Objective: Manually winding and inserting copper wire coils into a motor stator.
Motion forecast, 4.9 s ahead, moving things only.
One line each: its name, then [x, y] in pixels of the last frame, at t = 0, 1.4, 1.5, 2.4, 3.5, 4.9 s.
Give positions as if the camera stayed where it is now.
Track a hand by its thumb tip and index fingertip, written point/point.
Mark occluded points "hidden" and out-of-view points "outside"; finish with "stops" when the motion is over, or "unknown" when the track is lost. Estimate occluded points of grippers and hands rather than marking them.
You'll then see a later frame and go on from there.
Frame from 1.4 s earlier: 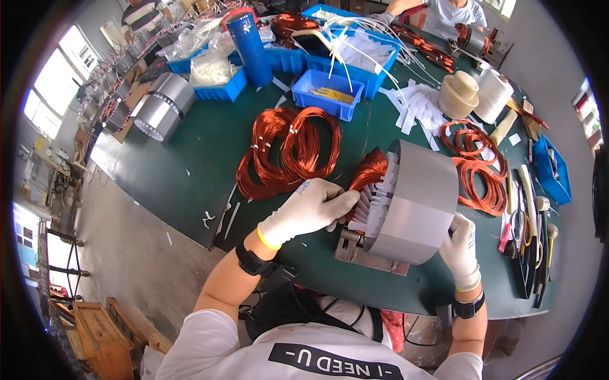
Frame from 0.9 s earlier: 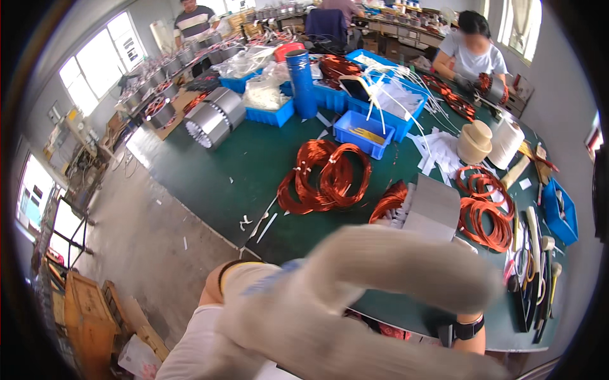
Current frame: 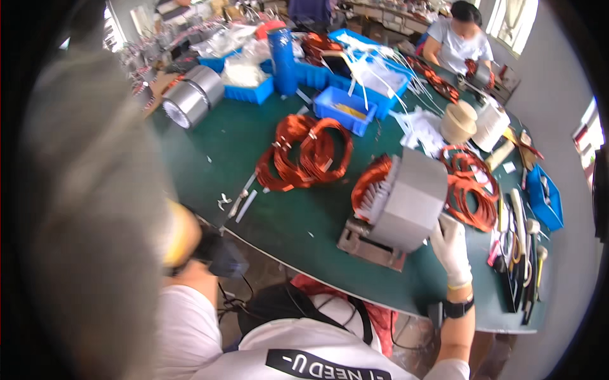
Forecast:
left hand: [95, 117]/[148, 36] [329, 183]/[327, 165] [345, 200]/[341, 183] [357, 254]/[360, 212] [294, 219]/[289, 195] [279, 194]/[272, 170]
right hand: [431, 217]/[438, 232] [430, 220]/[440, 233] [427, 222]/[438, 234] [408, 272]/[424, 241] [417, 255]/[411, 237] [421, 244]/[418, 228]

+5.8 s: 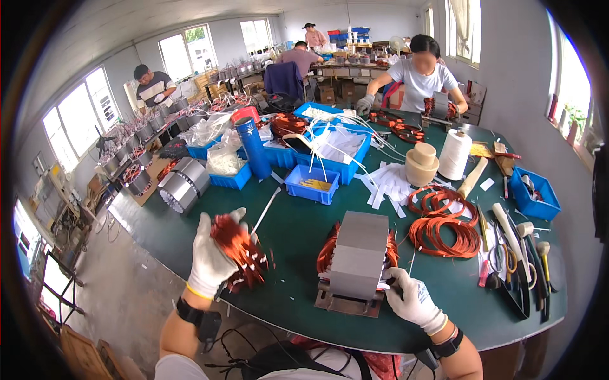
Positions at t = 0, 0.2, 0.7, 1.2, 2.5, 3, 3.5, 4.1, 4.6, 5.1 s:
bundle of copper wire coils: [238, 249] [226, 249] [273, 224] [430, 340] [437, 329] [443, 270] stops
single copper wire coil: hidden hidden hidden hidden hidden hidden hidden [441, 300] [426, 303] [413, 312]
left hand: [204, 211]/[242, 212] [185, 213]/[225, 203] [352, 323]/[369, 298] outside/[389, 373] [405, 345]/[417, 337] [341, 357]/[331, 358] [364, 342]/[364, 337] [406, 296]/[439, 312] [393, 293]/[378, 319] [359, 280]/[350, 316]
right hand: [391, 289]/[389, 275] [392, 290]/[389, 275] [449, 352]/[440, 323] [465, 360]/[446, 343] [435, 310]/[429, 296] [453, 253]/[451, 240] [467, 254]/[463, 245] [441, 275]/[432, 268] [509, 334]/[507, 317] [460, 329]/[449, 315]

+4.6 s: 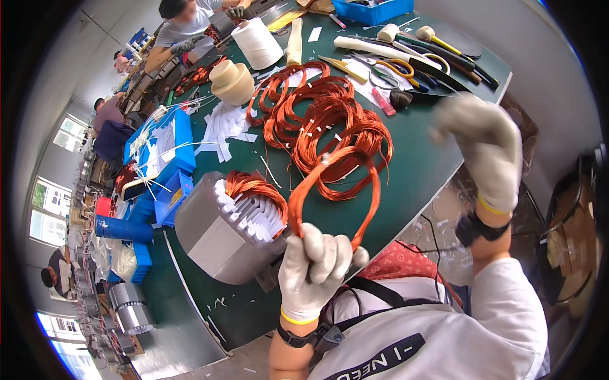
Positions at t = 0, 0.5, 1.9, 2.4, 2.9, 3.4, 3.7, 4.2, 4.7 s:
single copper wire coil: [335, 201] [334, 220] [343, 220] [342, 231] [333, 223] [351, 227] [369, 232] [337, 226] [333, 230]
left hand: [285, 233]/[307, 265] [246, 255]/[280, 289] [271, 280]/[313, 309] [289, 282]/[330, 299] [254, 254]/[295, 298] [317, 271]/[347, 292] [368, 295]/[374, 302] [251, 240]/[277, 294] [271, 262]/[305, 303]
right hand: [476, 146]/[451, 128] [410, 182]/[385, 175] [359, 192]/[374, 148] [397, 153]/[386, 185] [370, 163]/[357, 179] [384, 159]/[371, 174] [385, 169]/[378, 187] [393, 150]/[375, 165] [373, 249]/[357, 221]

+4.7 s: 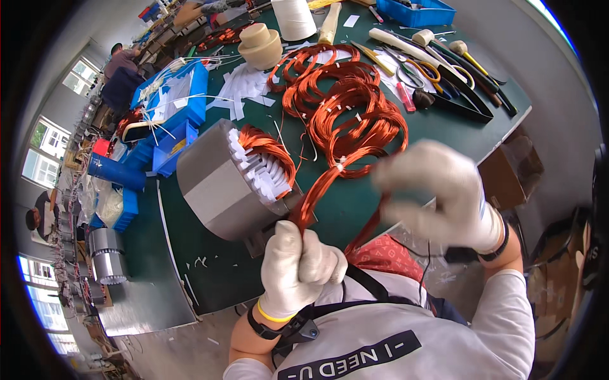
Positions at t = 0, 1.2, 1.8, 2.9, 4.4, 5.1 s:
single copper wire coil: [344, 199] [334, 190] [355, 206] [353, 202] [277, 143] [264, 159]
left hand: [273, 220]/[298, 272] [254, 205]/[278, 261] [343, 254]/[338, 261] [335, 234]/[332, 251] [192, 220]/[194, 193] [185, 250]/[186, 214]
right hand: [379, 228]/[373, 193] [357, 248]/[346, 233] [362, 261]/[355, 252] [355, 222]/[348, 227] [300, 170]/[291, 114] [286, 185]/[293, 124]

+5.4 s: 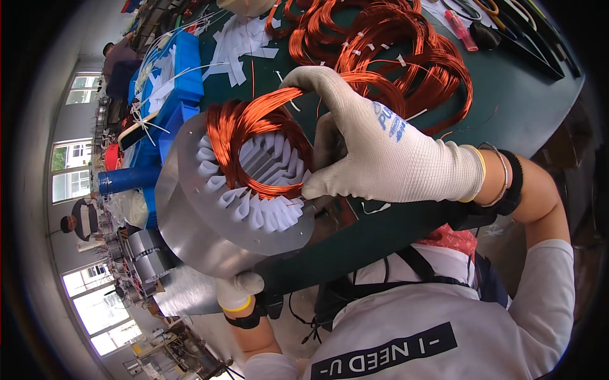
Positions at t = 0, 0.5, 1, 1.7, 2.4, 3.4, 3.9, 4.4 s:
single copper wire coil: [274, 142] [272, 141] [266, 144] [278, 142] [301, 124] [292, 112] [285, 192] [300, 172]
steel motor stator: [233, 190] [233, 190] [233, 190] [233, 190] [233, 190] [237, 185] [250, 176] [238, 186]
left hand: [201, 275]/[196, 229] [209, 268]/[206, 225] [212, 253]/[212, 214] [190, 228]/[190, 191] [207, 259]/[190, 221] [211, 219]/[201, 204] [216, 209]/[206, 193] [214, 207]/[197, 198]
right hand: [316, 185]/[292, 86] [303, 186]/[293, 86] [304, 182]/[291, 92] [296, 190]/[317, 113] [352, 203]/[319, 161] [304, 147]/[294, 102] [314, 120]/[286, 86] [313, 131]/[286, 96]

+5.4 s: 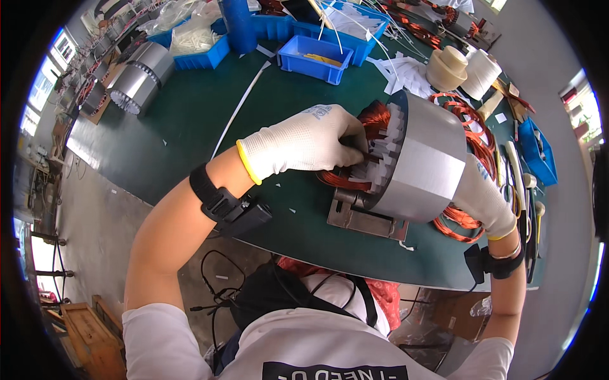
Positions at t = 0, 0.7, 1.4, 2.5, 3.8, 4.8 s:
single copper wire coil: [341, 177] [355, 216] [415, 191] [408, 174] [408, 174] [341, 198]
long white plastic stick: [515, 169] [515, 169] [515, 169] [517, 185] [533, 218] [533, 218]
thin slot tool: hidden hidden hidden hidden [521, 210] [556, 227]
left hand: [354, 159]/[356, 154] [353, 154]/[352, 150] [341, 153]/[333, 152] [338, 150]/[339, 138] [332, 154]/[331, 140] [356, 155]/[357, 150]
right hand: [432, 180]/[427, 167] [439, 195]/[443, 180] [491, 181]/[487, 171] [533, 231]/[536, 225] [527, 219]/[525, 213] [551, 235]/[554, 232]

